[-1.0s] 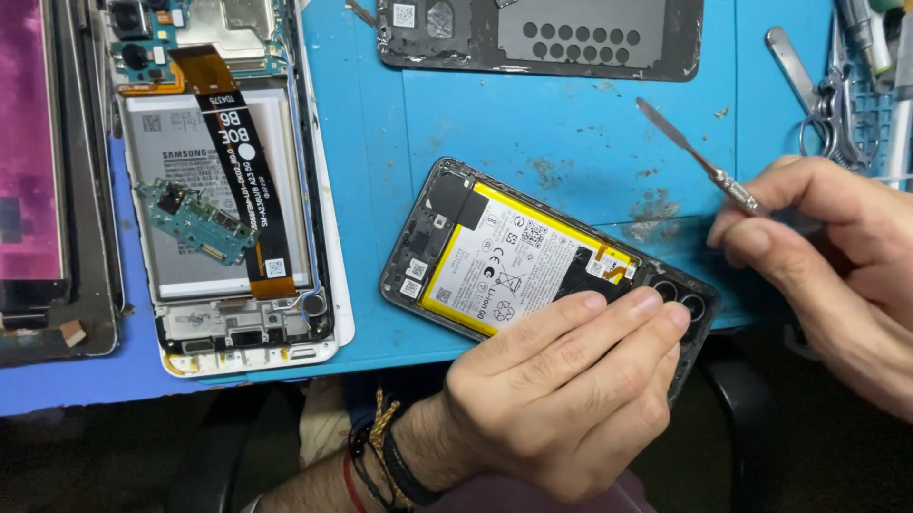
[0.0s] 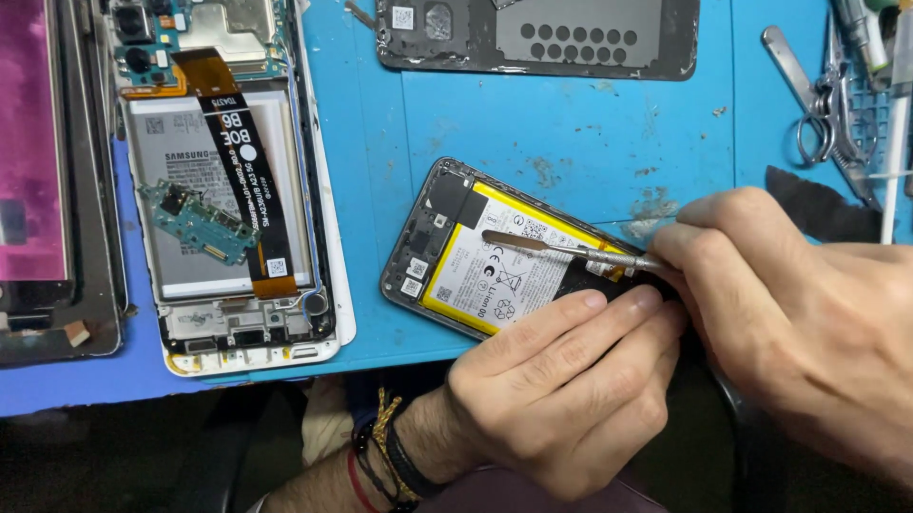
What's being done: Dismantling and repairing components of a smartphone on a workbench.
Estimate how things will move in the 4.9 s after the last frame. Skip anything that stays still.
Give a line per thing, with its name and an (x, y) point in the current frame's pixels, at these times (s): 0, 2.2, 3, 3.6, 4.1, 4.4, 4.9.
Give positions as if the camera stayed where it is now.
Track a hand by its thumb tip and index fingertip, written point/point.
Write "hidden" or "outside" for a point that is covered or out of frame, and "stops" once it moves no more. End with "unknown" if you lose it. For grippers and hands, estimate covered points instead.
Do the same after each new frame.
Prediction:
opened smartphone with yellow-edged battery: (546, 281) (558, 293) (544, 308) (538, 305) stops
metal spatula pry tool: (596, 256) hidden (692, 308) (661, 292) (661, 287) (656, 282) (664, 283)
left hand: (672, 349)/(673, 352) (677, 385)/(696, 380) (620, 357)/(632, 356) (618, 349)/(628, 361) (615, 353)/(626, 357) stops
right hand: (695, 267)/(676, 220) (844, 337)/(820, 277) (759, 355)/(731, 326) (725, 348)/(720, 340) (722, 345)/(719, 333) (715, 346)/(728, 333) (721, 339)/(708, 321)

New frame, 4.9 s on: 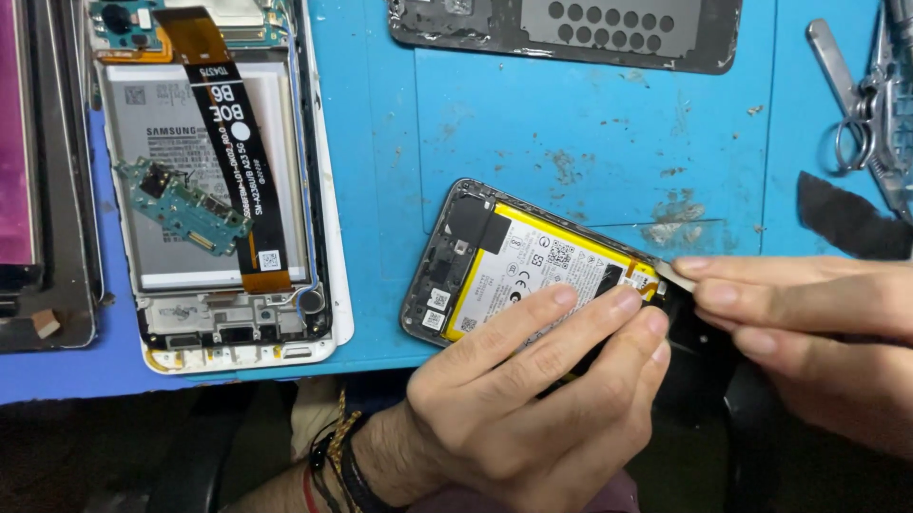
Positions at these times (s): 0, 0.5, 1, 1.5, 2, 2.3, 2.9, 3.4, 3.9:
opened smartphone with yellow-edged battery: (566, 301) (566, 303) (566, 302) (568, 305) (570, 302) (566, 301) (570, 306) (570, 302) (587, 332)
metal spatula pry tool: (688, 285) (700, 294) (703, 293) (673, 284) (689, 285) (664, 274) (655, 272) (654, 265) (707, 291)
left hand: (648, 363)/(661, 361) (647, 358)/(658, 360) (649, 362)/(664, 363) (650, 361)/(665, 356) (650, 360)/(662, 360) (648, 357)/(655, 358) (648, 358)/(656, 358) (649, 357)/(661, 358) (674, 357)/(674, 365)
right hand: (746, 346)/(734, 327) (732, 367)/(766, 345) (765, 353)/(750, 330) (727, 376)/(751, 345) (760, 365)/(736, 339) (721, 368)/(737, 344) (713, 367)/(716, 340) (714, 354)/(723, 335) (765, 346)/(788, 333)

